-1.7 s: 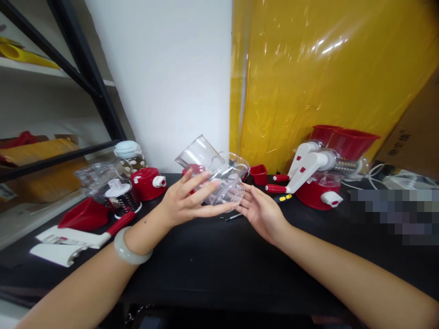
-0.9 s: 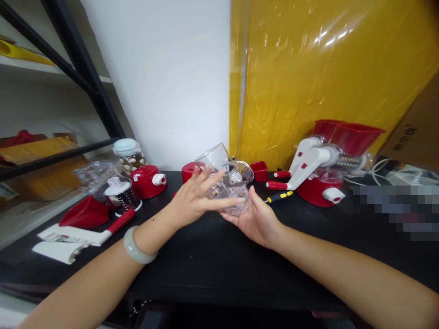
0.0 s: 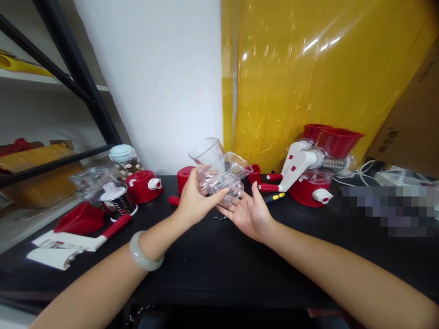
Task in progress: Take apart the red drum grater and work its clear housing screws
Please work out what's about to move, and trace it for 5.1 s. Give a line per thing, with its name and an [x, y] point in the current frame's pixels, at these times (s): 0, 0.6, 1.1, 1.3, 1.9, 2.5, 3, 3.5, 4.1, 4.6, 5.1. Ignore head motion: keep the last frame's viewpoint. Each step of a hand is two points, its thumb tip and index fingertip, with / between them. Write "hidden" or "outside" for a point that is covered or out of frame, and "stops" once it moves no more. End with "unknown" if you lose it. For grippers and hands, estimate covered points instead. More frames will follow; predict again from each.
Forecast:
clear plastic grater housing: [221, 172] [212, 169] [211, 170] [211, 170] [212, 171] [214, 173] [215, 174] [201, 167] [197, 163] [188, 162] [193, 167]
black and yellow screwdriver: [270, 198] [270, 198] [270, 198] [270, 198] [270, 198] [270, 198] [270, 198] [252, 204] [253, 197] [253, 173] [250, 186]
left hand: [232, 194]/[216, 172] [212, 176]/[206, 169] [205, 172]/[208, 169] [205, 171]/[208, 170] [204, 170]/[207, 171] [206, 172]/[208, 174] [202, 169]/[210, 171] [180, 166]/[199, 164] [178, 164]/[198, 163] [180, 159]/[187, 159] [189, 163]/[192, 165]
right hand: [253, 180]/[229, 181] [232, 192]/[232, 182] [233, 197]/[229, 180] [234, 197]/[228, 179] [235, 198]/[226, 178] [237, 195]/[229, 183] [236, 196]/[230, 190] [271, 202]/[263, 204] [265, 195]/[260, 196] [274, 180]/[269, 172] [268, 191]/[264, 186]

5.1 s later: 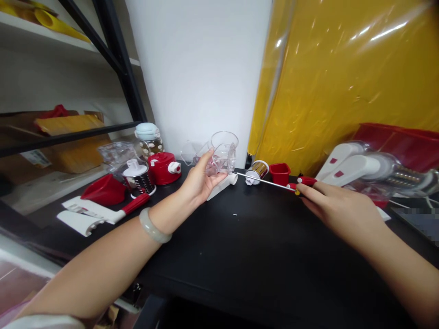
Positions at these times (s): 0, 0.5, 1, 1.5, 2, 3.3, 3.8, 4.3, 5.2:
left hand: [216, 149]/[217, 152] [220, 153]/[222, 157] [217, 153]/[219, 155] [220, 153]/[222, 157] [221, 153]/[220, 159] [221, 153]/[219, 158] [222, 154]/[220, 160] stops
right hand: [303, 197]/[297, 189] [301, 199]/[295, 192] [305, 199]/[292, 181] [303, 197]/[315, 199] [305, 200]/[298, 184] [306, 199]/[304, 188] [306, 201]/[294, 190] [307, 203]/[305, 198] [304, 197]/[297, 184]

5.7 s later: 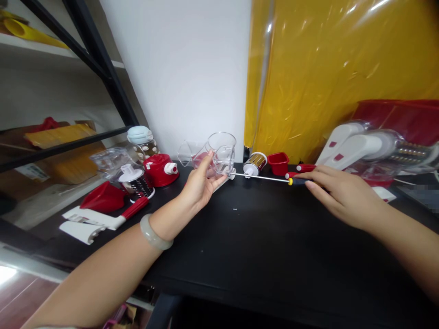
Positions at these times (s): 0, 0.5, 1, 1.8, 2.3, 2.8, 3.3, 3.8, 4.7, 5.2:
right hand: [305, 185]/[295, 178] [298, 193]/[295, 183] [302, 189]/[304, 182] [305, 181]/[303, 172] [302, 187]/[297, 177] [304, 188]/[301, 175] [300, 190]/[294, 181] [303, 193]/[296, 184] [305, 186]/[302, 179] [302, 187]/[297, 181]

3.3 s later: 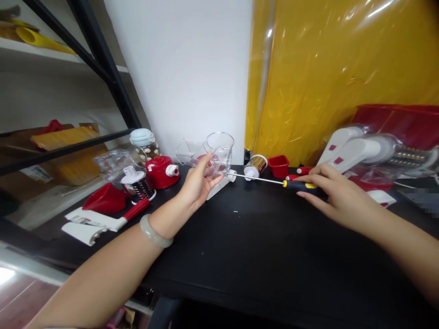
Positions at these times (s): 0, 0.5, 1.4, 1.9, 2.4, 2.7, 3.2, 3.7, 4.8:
clear plastic grater housing: [213, 154] [216, 155] [215, 154] [213, 154] [216, 155] [217, 155] [216, 152] [223, 150] [245, 165]
black and yellow screwdriver: [280, 183] [283, 187] [283, 182] [282, 183] [285, 181] [285, 181] [285, 184] [288, 187] [286, 194]
left hand: [215, 152]/[213, 157] [216, 153]/[215, 159] [216, 152]/[214, 157] [215, 151]/[212, 156] [216, 152]/[214, 155] [216, 152]/[213, 156] [217, 152]/[211, 159] [232, 176]/[213, 152] [240, 194]/[232, 159]
right hand: [300, 193]/[295, 183] [303, 196]/[297, 187] [305, 189]/[303, 182] [302, 190]/[298, 184] [307, 189]/[296, 178] [308, 189]/[295, 180] [307, 193]/[297, 184] [312, 193]/[302, 187] [313, 197]/[300, 194]

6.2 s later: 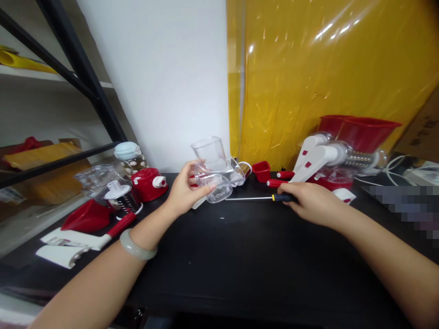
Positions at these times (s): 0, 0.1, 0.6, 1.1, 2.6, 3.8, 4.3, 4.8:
clear plastic grater housing: [215, 171] [212, 166] [200, 158] [197, 163] [202, 167] [199, 165] [201, 164] [197, 165]
black and yellow screwdriver: [266, 197] [266, 198] [265, 191] [265, 185] [268, 188] [266, 186] [268, 189] [262, 187]
left hand: [214, 182]/[202, 162] [214, 181]/[204, 163] [185, 155]/[198, 158] [190, 157]/[197, 159] [197, 161]/[203, 166] stops
right hand: [289, 199]/[281, 199] [289, 200]/[281, 200] [276, 195]/[275, 191] [278, 191]/[276, 185] [279, 193]/[278, 184] [282, 194]/[274, 184] [280, 193]/[289, 190] [279, 196]/[273, 187]

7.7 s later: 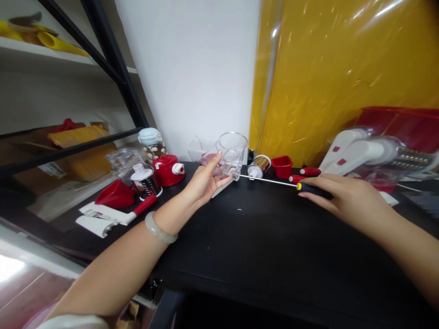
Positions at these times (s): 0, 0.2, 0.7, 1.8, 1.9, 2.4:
left hand: [224, 151]/[225, 156] [224, 152]/[225, 156] [223, 151]/[223, 155] [215, 147]/[219, 150] stops

